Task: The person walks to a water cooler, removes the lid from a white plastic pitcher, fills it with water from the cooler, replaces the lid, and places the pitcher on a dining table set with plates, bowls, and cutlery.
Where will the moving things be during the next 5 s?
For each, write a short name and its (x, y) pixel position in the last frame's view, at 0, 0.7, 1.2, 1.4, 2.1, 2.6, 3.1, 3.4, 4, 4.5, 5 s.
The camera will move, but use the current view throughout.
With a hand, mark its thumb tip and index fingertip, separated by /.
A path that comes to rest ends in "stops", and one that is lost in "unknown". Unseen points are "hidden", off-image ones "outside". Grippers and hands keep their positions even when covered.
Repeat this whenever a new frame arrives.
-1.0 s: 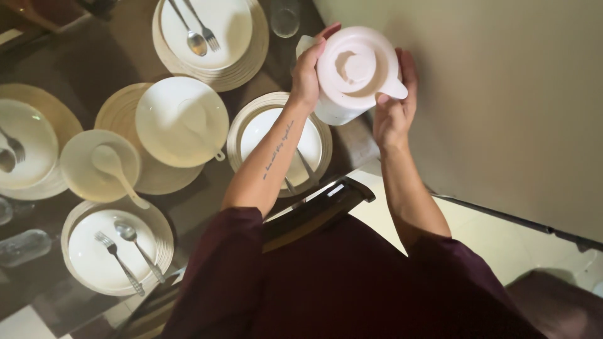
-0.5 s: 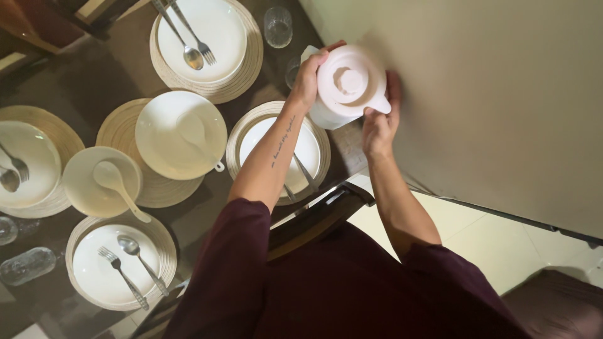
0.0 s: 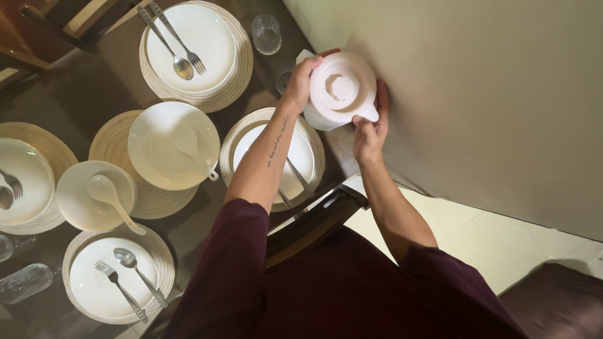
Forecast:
left hand: (317, 58)/(339, 51) (306, 103)/(300, 94) (289, 195)/(283, 180) (283, 214)/(277, 201) (266, 322)/(255, 303) outside outside outside outside outside outside
right hand: (357, 120)/(379, 81) (362, 120)/(395, 97) (362, 208)/(376, 198) (362, 217)/(368, 208) (335, 283)/(339, 277) outside outside outside outside outside outside

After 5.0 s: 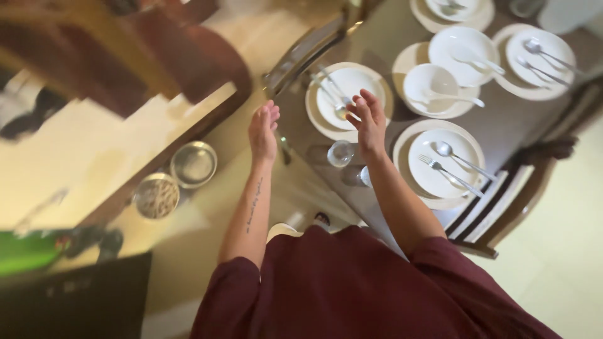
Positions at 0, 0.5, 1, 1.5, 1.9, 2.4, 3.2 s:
left hand: (263, 108)/(269, 101) (327, 69)/(337, 70) (363, 41)/(369, 38) (388, 26)/(395, 23) (398, 24)/(406, 22) (402, 28)/(409, 23) (399, 30)/(408, 32)
right hand: (362, 100)/(362, 90) (411, 116)/(419, 113) (450, 116)/(463, 116) (479, 102)/(496, 105) (478, 92)/(495, 97) (476, 90)/(494, 97) (471, 90)/(489, 98)

